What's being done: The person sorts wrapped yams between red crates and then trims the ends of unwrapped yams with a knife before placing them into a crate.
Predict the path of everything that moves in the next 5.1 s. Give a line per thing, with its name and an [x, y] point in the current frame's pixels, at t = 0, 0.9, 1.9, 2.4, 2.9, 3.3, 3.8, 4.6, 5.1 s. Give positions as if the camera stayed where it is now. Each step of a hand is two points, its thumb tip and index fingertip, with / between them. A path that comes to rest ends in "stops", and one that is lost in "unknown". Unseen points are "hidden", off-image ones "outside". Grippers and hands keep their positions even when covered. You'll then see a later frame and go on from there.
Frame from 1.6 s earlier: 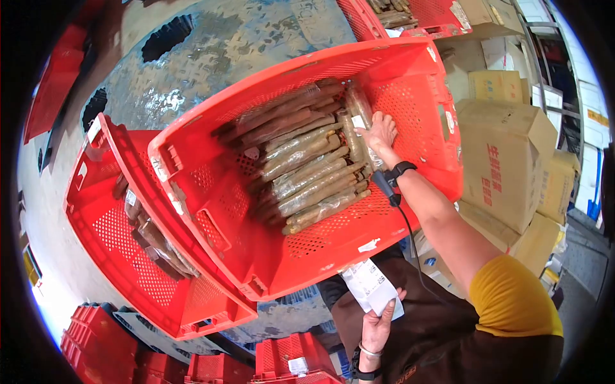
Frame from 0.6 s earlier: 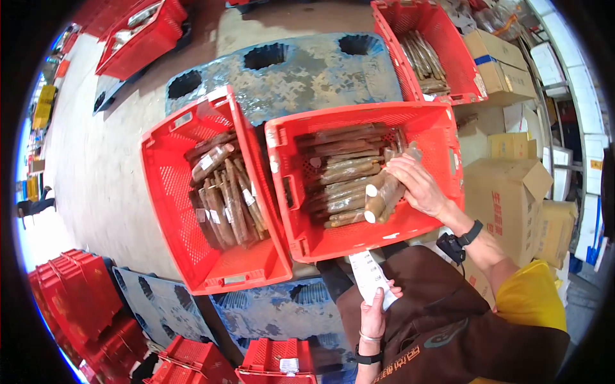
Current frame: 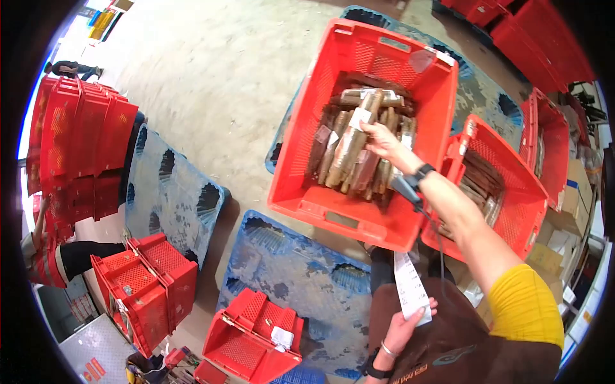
white label strip: [411, 288] [447, 267] [479, 283] [473, 280] [486, 288] [476, 287] [473, 284] [443, 285] [396, 279]
wrapped yam pack: [353, 137] [369, 152] stops
wrapped yam pack: [454, 220] [454, 220] [451, 222] [452, 223] [508, 217] [500, 222] [487, 220] [461, 176] [392, 160]
left hand: [422, 310]/[430, 300] [465, 295]/[469, 293] [497, 295]/[498, 291] [487, 295]/[489, 287] [494, 296]/[493, 287] [487, 299]/[487, 289] [482, 295]/[482, 285] [455, 298]/[457, 289] [407, 289]/[410, 279]
right hand: [360, 122]/[355, 122] [466, 277]/[458, 279] [461, 226]/[466, 215] [466, 232]/[465, 224] [516, 237]/[517, 214] [523, 229]/[522, 210] [518, 230]/[518, 211] [486, 174]/[468, 171] [386, 157]/[392, 154]

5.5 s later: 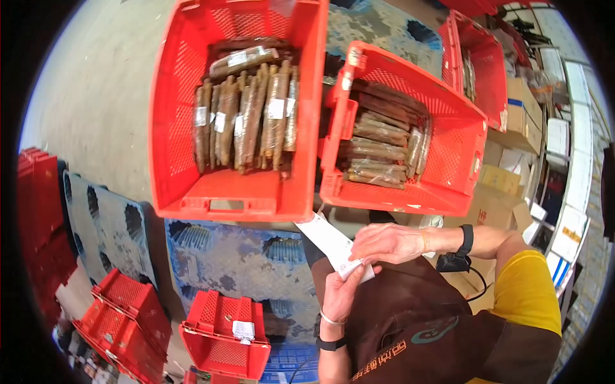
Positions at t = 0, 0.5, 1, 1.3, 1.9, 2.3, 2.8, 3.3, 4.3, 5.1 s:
white label strip: [336, 248] [390, 228] [394, 234] [393, 233] [394, 227] [400, 211] [394, 232] [374, 250] [326, 267] [261, 268]
wrapped yam pack: [375, 177] [375, 177] [375, 177] [380, 174] [376, 176] [413, 195] [405, 215] [382, 230] [325, 250] [213, 122]
left hand: [362, 267]/[369, 257] [406, 246]/[411, 241] [418, 253]/[419, 246] [419, 251]/[421, 243] [413, 237]/[413, 228] [425, 209]/[408, 198] [403, 217]/[397, 214] [381, 229]/[373, 224] [335, 250]/[325, 241] [257, 286]/[274, 267]
right hand: [369, 263]/[356, 260] [414, 243]/[402, 237] [392, 182]/[380, 178] [391, 178]/[389, 168] [377, 185]/[375, 171] [426, 198]/[410, 186] [423, 212]/[404, 208] [409, 202]/[406, 193] [373, 258]/[353, 237] [205, 119]/[213, 114]

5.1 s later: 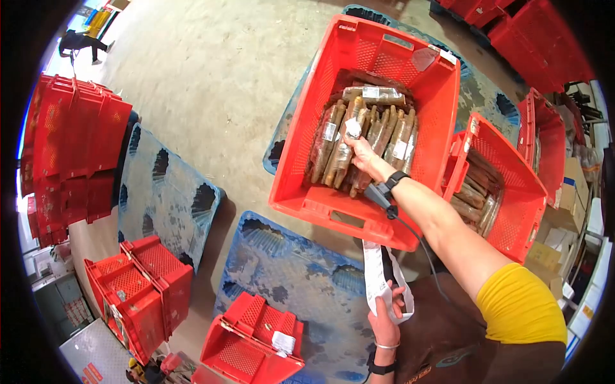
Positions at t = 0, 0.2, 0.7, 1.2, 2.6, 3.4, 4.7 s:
white label strip: [380, 281] [360, 277] [362, 265] [455, 272] [478, 273] [475, 280] [362, 287]
wrapped yam pack: hidden hidden hidden [502, 197] [463, 199] [536, 212] [387, 151]
left hand: [375, 297]/[388, 283] [362, 296]/[371, 284] [383, 286]/[388, 275] [478, 299]/[475, 294] [490, 283]/[488, 274] [482, 287]/[483, 282] [379, 308]/[383, 295]
right hand: [342, 136]/[345, 134] [334, 134]/[337, 135] [340, 161]/[344, 161] [482, 271]/[474, 274] [464, 211]/[463, 193] [527, 226]/[531, 204] [381, 141]/[395, 155]

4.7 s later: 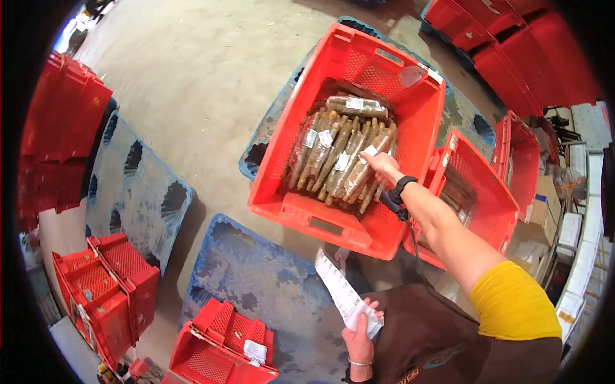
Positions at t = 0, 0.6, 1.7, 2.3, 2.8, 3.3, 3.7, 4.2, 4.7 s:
white label strip: [344, 293] [422, 279] [473, 272] [467, 276] [470, 280] [438, 291] [401, 286] [368, 273] [402, 271]
wrapped yam pack: [474, 222] [474, 222] [461, 222] [461, 226] [496, 231] [511, 201] [384, 113] [352, 87] hidden
left hand: [362, 314]/[365, 301] [436, 302]/[437, 297] [483, 284]/[480, 282] [477, 289]/[474, 286] [476, 288]/[474, 288] [446, 299]/[446, 293] [412, 301]/[414, 294] [379, 295]/[383, 288] [419, 289]/[423, 283]
right hand: [362, 151]/[374, 165] [451, 294]/[445, 290] [464, 225]/[466, 229] [465, 223]/[459, 225] [499, 236]/[508, 225] [513, 217]/[513, 201] [382, 108]/[380, 113] [363, 95]/[367, 86] [425, 263]/[409, 255]

